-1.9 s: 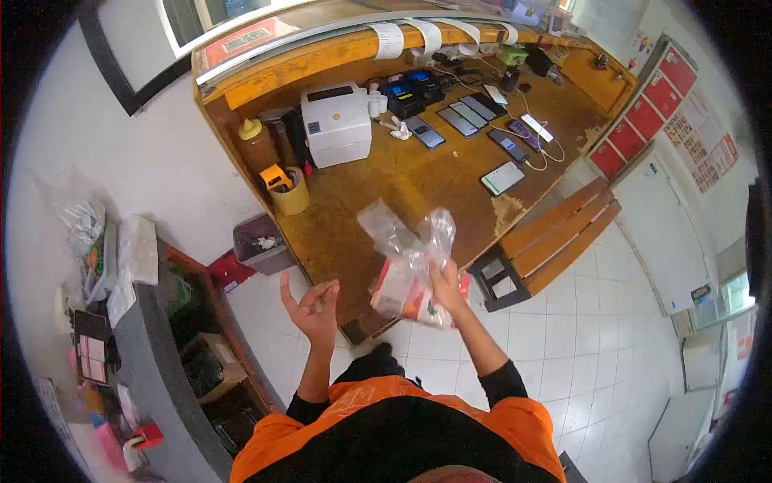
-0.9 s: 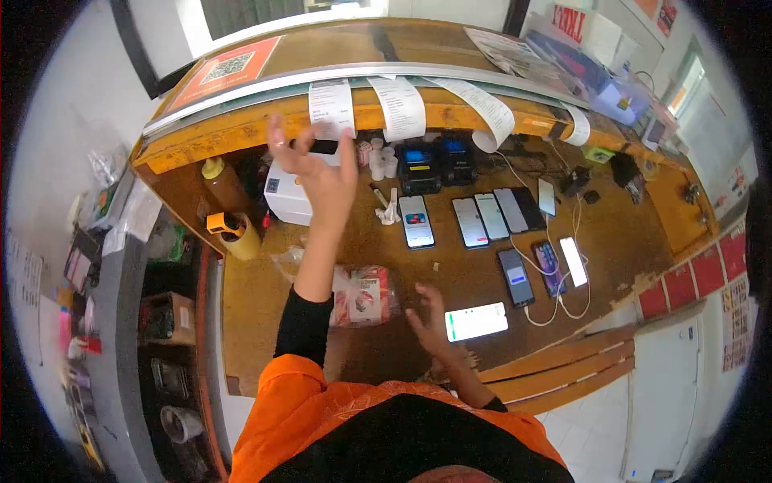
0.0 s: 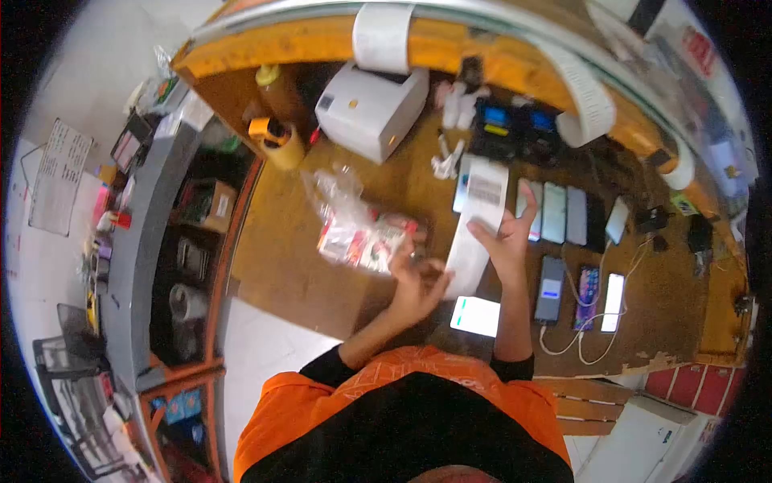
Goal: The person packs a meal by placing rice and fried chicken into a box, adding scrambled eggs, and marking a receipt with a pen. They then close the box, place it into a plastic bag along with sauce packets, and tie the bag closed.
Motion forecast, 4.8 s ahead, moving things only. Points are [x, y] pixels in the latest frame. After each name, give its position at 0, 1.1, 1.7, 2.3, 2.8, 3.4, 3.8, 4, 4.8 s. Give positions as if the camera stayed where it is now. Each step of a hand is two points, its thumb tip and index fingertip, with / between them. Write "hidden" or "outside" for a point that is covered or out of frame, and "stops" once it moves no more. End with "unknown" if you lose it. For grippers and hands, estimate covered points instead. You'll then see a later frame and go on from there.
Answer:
clear plastic bag with packed meal box: [364, 235] [356, 234] [367, 274] [343, 301] [363, 283] [354, 335] [337, 372] [321, 399] [340, 312]
long white paper receipt: [475, 227] [392, 268] [349, 304] [327, 319] [331, 306] [341, 351] [325, 390] [315, 416] [318, 307]
left hand: [446, 272]/[411, 240] [356, 286]/[336, 261] [325, 281]/[330, 252] [325, 354]/[288, 332] [340, 415]/[290, 373] [289, 359]/[313, 324] [282, 380]/[293, 362] [270, 412]/[282, 393] [259, 431]/[267, 415]
right hand: [472, 226]/[520, 186] [422, 274]/[415, 252] [390, 323]/[395, 316] [340, 314]/[329, 298] [380, 285]/[343, 276] [395, 351]/[360, 317] [376, 378]/[348, 370] [361, 404]/[331, 398] [352, 323]/[337, 288]

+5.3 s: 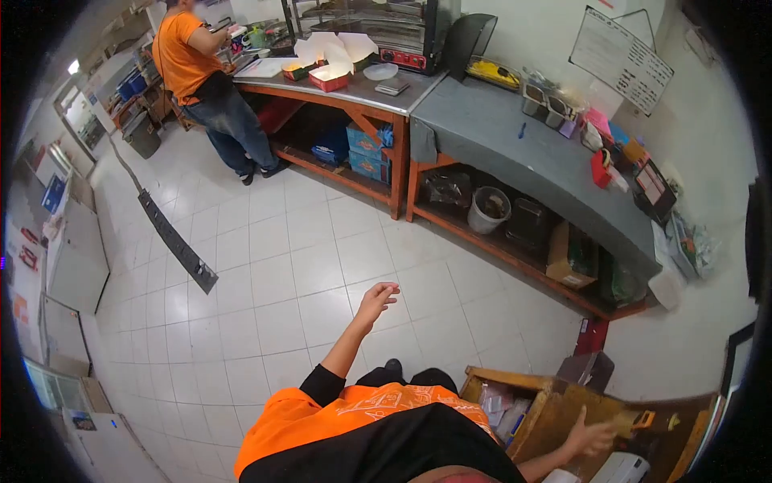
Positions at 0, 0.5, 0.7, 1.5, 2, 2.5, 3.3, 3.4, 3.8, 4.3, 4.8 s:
cardboard meal box with rice and chicken: [330, 75] [330, 75] [330, 75] [330, 75] [330, 75] [330, 75] [335, 75] [335, 76] [339, 71] [386, 73] [513, 116]
white paper order receipt: hidden hidden hidden hidden hidden hidden hidden hidden outside [428, 22] [495, 38]
left hand: [392, 287]/[398, 287] [454, 180]/[477, 205] [432, 127]/[461, 145] [328, 87]/[314, 84] [337, 81]/[325, 81] [337, 87]/[325, 86] outside outside outside [427, 33]/[427, 18] [497, 52]/[495, 34]
right hand: [588, 414]/[617, 423] [501, 146]/[509, 147] [457, 93]/[462, 92] [335, 81]/[338, 76] [344, 77]/[350, 72] [362, 74]/[362, 75] [349, 75]/[353, 79] [352, 76]/[353, 79] [361, 70]/[360, 71] [424, 77]/[420, 80] [520, 119]/[515, 123]

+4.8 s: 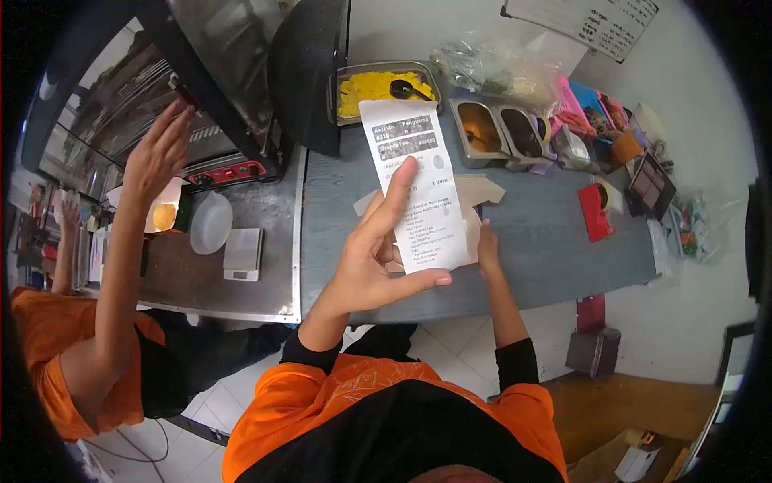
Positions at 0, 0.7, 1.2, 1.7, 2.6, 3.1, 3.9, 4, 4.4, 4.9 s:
cardboard meal box with rice and chicken: [464, 223] [434, 240] [434, 240] [434, 240] [434, 240] [433, 221] [436, 206] stops
white paper order receipt: [416, 184] [414, 213] [363, 134] [364, 136] [366, 130] [360, 156] [351, 198] [351, 197] [357, 170] [402, 135]
black serving scoop: [404, 89] [402, 89] [369, 102] [355, 107] [364, 100] [471, 153] [459, 163] [451, 114] [383, 80] [389, 85]
portion of scrambled eggs: hidden hidden hidden hidden [355, 90] [474, 132] [426, 214] stops
left hand: [446, 276]/[408, 161] [436, 207]/[434, 210] [354, 117]/[357, 127] [352, 117]/[358, 128] [360, 137]/[364, 126] [400, 190]/[370, 155] [378, 213]/[330, 188] [383, 214]/[330, 186] [405, 209]/[336, 153] [442, 183]/[385, 117]
right hand: [479, 223]/[467, 224] [424, 91]/[431, 86] [381, 93]/[375, 83] [362, 106]/[358, 94] [366, 94]/[370, 100] [507, 143]/[490, 147] [480, 176]/[467, 157] [468, 126]/[455, 115] [385, 88]/[386, 70] [480, 215]/[484, 199]

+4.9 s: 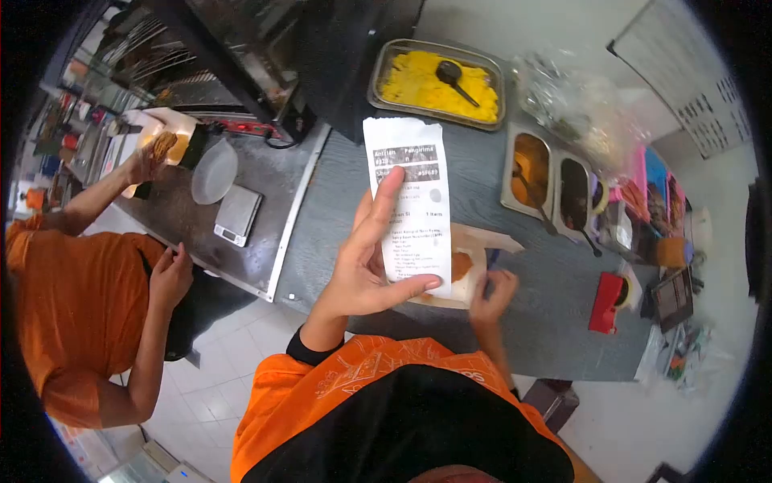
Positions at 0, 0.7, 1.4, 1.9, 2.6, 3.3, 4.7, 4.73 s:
cardboard meal box with rice and chicken: [467, 263] [500, 312] [576, 315] stops
white paper order receipt: [411, 205] [629, 328] [685, 300] [680, 282] [665, 312] [626, 364] [588, 357] [589, 356]
clear sauce packet: hidden hidden hidden hidden [676, 217] [706, 259] [555, 298] [555, 298]
blue pen: [491, 272] [491, 272] [491, 272] [491, 272] [491, 272] [491, 272] [487, 288] [484, 301]
left hand: [437, 285]/[398, 173] [611, 367]/[640, 312] [669, 340]/[691, 283] [675, 308]/[680, 270] [660, 329]/[666, 309] [625, 377]/[620, 365] [489, 292]/[493, 270] [487, 297]/[491, 275]
right hand: [486, 277]/[498, 264] [548, 291]/[543, 280] [669, 318]/[667, 319] [669, 233]/[669, 228] [684, 223]/[687, 215] [727, 264]/[738, 254] [584, 363]/[595, 360] [586, 362]/[596, 358]

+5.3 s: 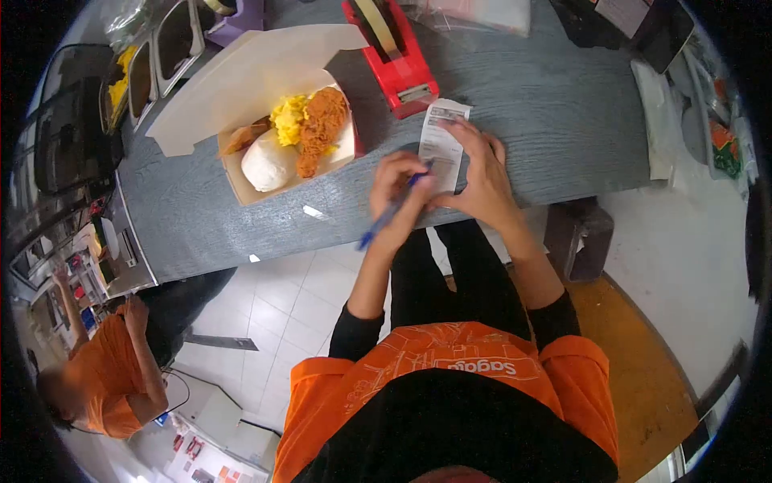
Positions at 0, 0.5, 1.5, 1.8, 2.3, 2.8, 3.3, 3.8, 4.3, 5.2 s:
cardboard meal box with rice and chicken: [280, 127] [280, 127] [280, 127] [280, 127] [280, 127] [280, 127] [280, 127] [280, 127] [280, 127] [262, 135]
blue pen: [392, 210] [385, 234] [406, 224] [397, 218] [393, 217] [397, 225] [386, 233] [411, 219] [424, 222] hidden
left hand: [415, 179]/[415, 173] [406, 191]/[400, 198] [423, 177]/[414, 181] [410, 169]/[403, 177] [410, 169]/[402, 176] [414, 177]/[410, 182] [406, 187]/[399, 196] [428, 174]/[421, 180] [422, 163]/[425, 146] [178, 117]/[176, 106]
right hand: [432, 202]/[453, 129] [436, 211]/[453, 126] [435, 208]/[450, 125] [436, 211]/[451, 126] [436, 211]/[451, 126] [436, 209]/[451, 127] [437, 211]/[451, 126] [436, 204]/[451, 126] [443, 210]/[452, 133] [262, 52]/[273, 23]

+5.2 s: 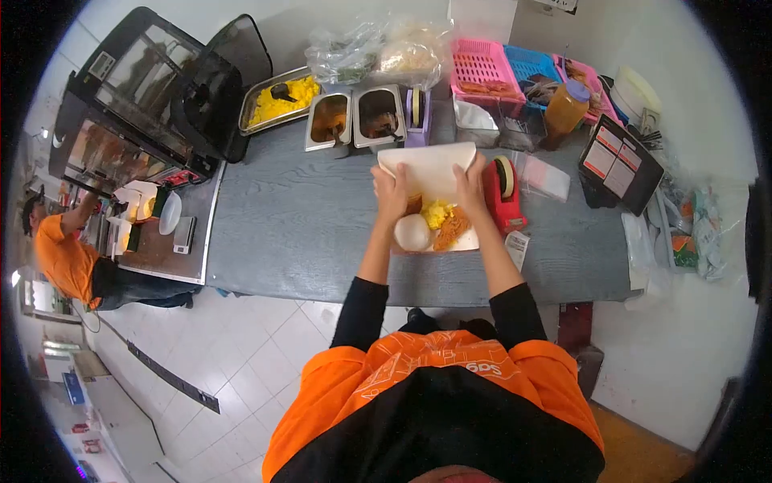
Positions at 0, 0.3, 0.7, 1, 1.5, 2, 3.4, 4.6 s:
cardboard meal box with rice and chicken: [432, 211] [433, 224] [430, 225] [433, 229] [435, 223] [437, 223] [449, 221] [449, 221]
white paper order receipt: [516, 251] [516, 251] [516, 251] [516, 251] [516, 251] [516, 251] [515, 260] [456, 239]
left hand: [395, 168]/[386, 160] [402, 240]/[401, 220] [393, 213]/[389, 200] [398, 256]/[389, 230] [400, 248]/[409, 224] [490, 224]/[485, 211] [506, 231]/[496, 217] [509, 289]/[511, 284]
right hand: [461, 168]/[467, 156] [474, 228]/[471, 217] [474, 215]/[474, 201] [467, 258]/[475, 228] [459, 247]/[456, 220] [442, 258]/[437, 242] [532, 250]/[546, 239] [472, 220]/[476, 179]

